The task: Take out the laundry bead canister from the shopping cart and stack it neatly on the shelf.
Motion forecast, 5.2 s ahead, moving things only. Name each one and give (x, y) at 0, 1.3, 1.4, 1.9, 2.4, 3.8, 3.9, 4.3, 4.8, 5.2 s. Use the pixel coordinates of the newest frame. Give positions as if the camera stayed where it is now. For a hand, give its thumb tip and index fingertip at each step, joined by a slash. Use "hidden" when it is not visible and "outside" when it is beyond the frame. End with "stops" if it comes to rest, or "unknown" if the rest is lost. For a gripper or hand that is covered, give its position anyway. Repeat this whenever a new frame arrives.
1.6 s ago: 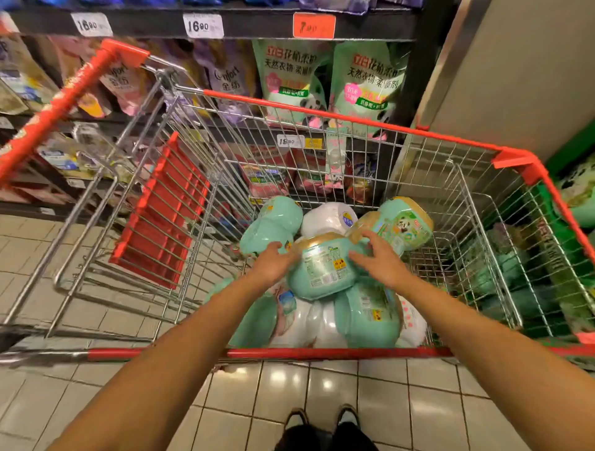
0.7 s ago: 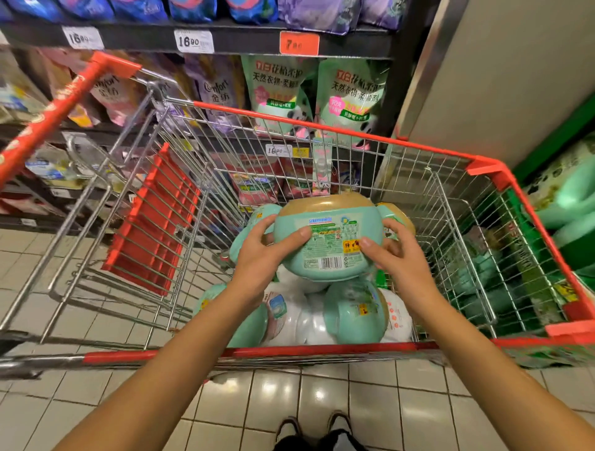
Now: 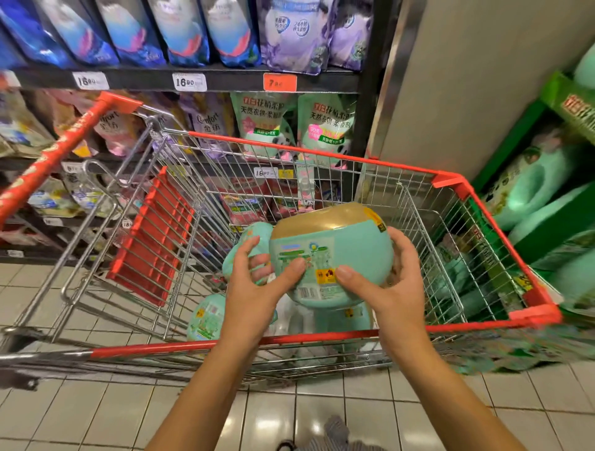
mint laundry bead canister with gold lid: (331, 256) (316, 255) (336, 250) (533, 231) outside outside outside outside stops
left hand: (315, 268)/(274, 237) (317, 267)/(289, 230) (333, 258)/(308, 225) outside/(527, 171) outside outside outside outside (545, 277)/(580, 261) (372, 282)/(368, 272)
right hand: (335, 277)/(376, 229) (354, 267)/(376, 228) (378, 261)/(396, 228) outside outside outside outside outside outside (447, 251)/(445, 247)

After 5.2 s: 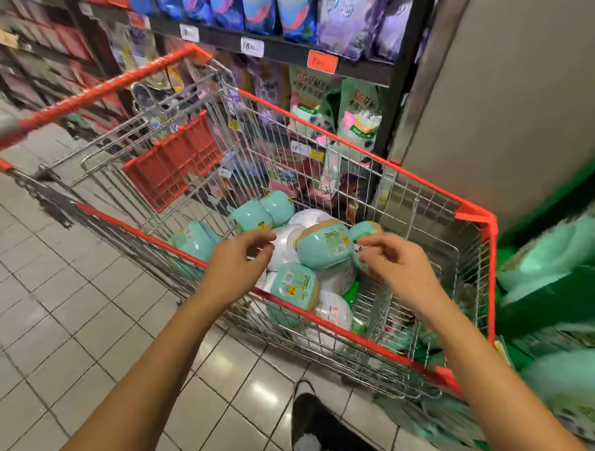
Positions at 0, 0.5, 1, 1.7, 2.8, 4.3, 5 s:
mint laundry bead canister with gold lid: (324, 245) (324, 245) (325, 246) (334, 204) outside outside outside
left hand: (272, 248)/(277, 240) (300, 222)/(301, 225) (323, 242)/(310, 238) (311, 185)/(323, 185) outside outside unknown
right hand: (362, 255)/(355, 247) (351, 221)/(354, 219) (344, 236)/(346, 242) (372, 213)/(375, 211) unknown

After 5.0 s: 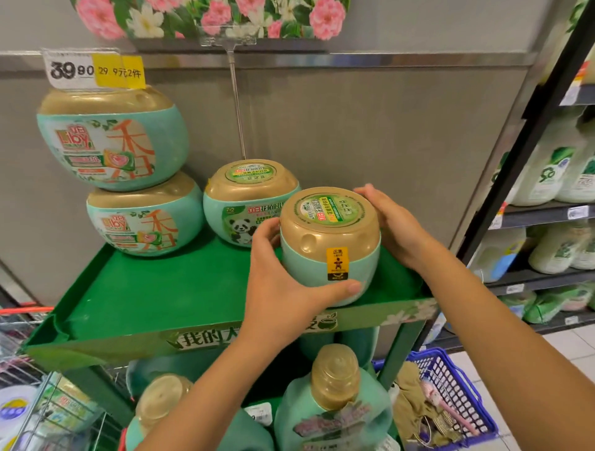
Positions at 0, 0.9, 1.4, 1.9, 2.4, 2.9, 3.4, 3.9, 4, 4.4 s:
mint laundry bead canister with gold lid: (330, 245) (344, 232) (350, 206) (347, 192) (334, 198) stops
left hand: (363, 294)/(294, 217) (298, 244)/(289, 212) (256, 217)/(232, 176) (247, 216)/(227, 173) (229, 211)/(221, 183) outside outside outside outside outside
right hand: (361, 190)/(344, 199) (357, 257)/(378, 196) (367, 220)/(373, 176) (369, 204)/(364, 157) (379, 190)/(402, 169) (142, 416)/(129, 441) outside outside outside (14, 404)/(4, 398)

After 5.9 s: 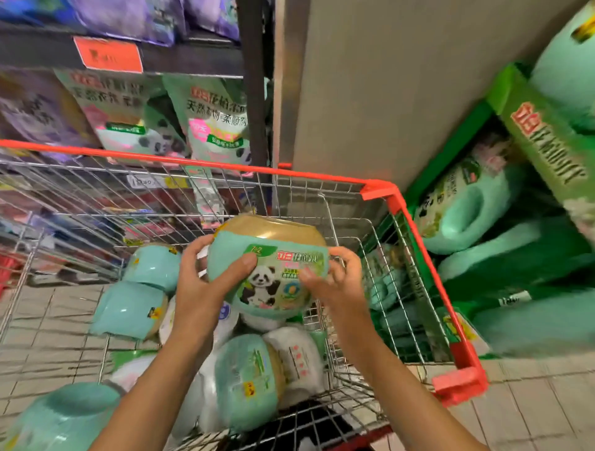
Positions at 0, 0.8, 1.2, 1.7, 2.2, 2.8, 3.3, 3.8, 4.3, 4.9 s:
mint laundry bead canister with gold lid: (268, 266) outside outside outside outside outside stops
mint laundry bead canister with gold lid: (249, 381) (249, 381) (249, 381) (249, 381) (249, 381) (249, 381) (249, 381) (245, 382) (224, 342) (202, 316)
left hand: (250, 266)/(224, 235) outside outside outside outside (389, 308)/(418, 299) (131, 309)/(143, 313) (235, 360)/(225, 350) (218, 341)/(211, 313) (152, 324)/(146, 275)
right hand: (301, 277)/(324, 251) outside outside outside outside (568, 292)/(593, 295) (254, 295)/(243, 294) (256, 357)/(263, 351) (260, 333)/(255, 317) (245, 275)/(226, 262)

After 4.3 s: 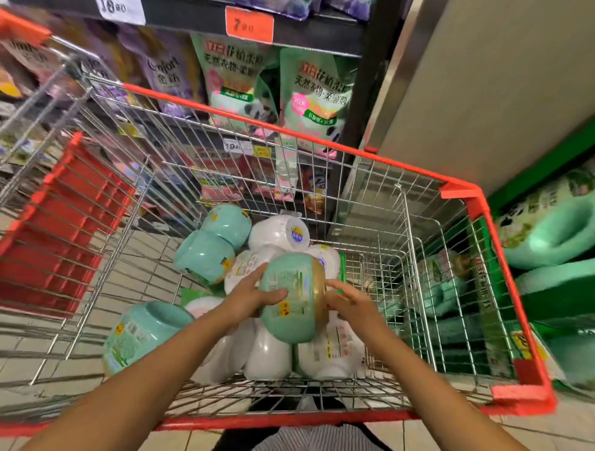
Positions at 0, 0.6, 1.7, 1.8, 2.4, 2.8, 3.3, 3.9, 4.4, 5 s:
mint laundry bead canister with gold lid: (293, 298) (301, 263) (328, 257) (339, 260) outside hidden hidden outside outside outside
left hand: (290, 294)/(285, 269) (269, 252)/(257, 216) (310, 231)/(280, 198) (327, 245)/(290, 202) outside unknown
right hand: (326, 298)/(322, 283) (343, 233)/(319, 222) (369, 204)/(355, 206) (380, 204)/(364, 202) outside unknown

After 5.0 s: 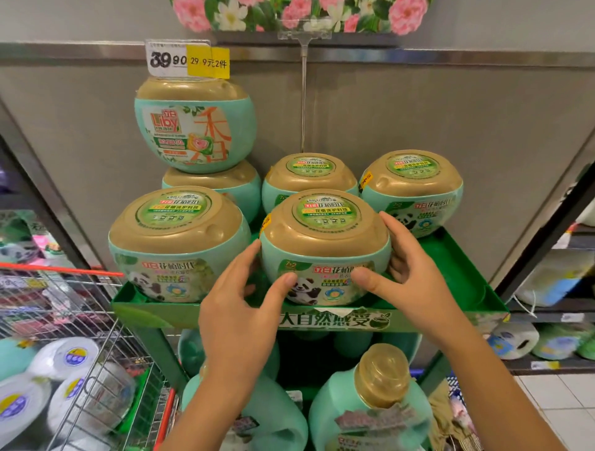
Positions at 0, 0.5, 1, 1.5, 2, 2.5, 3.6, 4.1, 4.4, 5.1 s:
mint laundry bead canister with gold lid: (325, 247) (315, 246) (306, 261) hidden hidden hidden hidden hidden hidden hidden
left hand: (291, 277)/(264, 238) (278, 271)/(257, 242) (206, 337)/(204, 310) outside outside outside outside outside outside outside
right hand: (355, 279)/(372, 212) (344, 271)/(369, 217) (310, 325)/(306, 298) outside outside outside outside outside outside outside

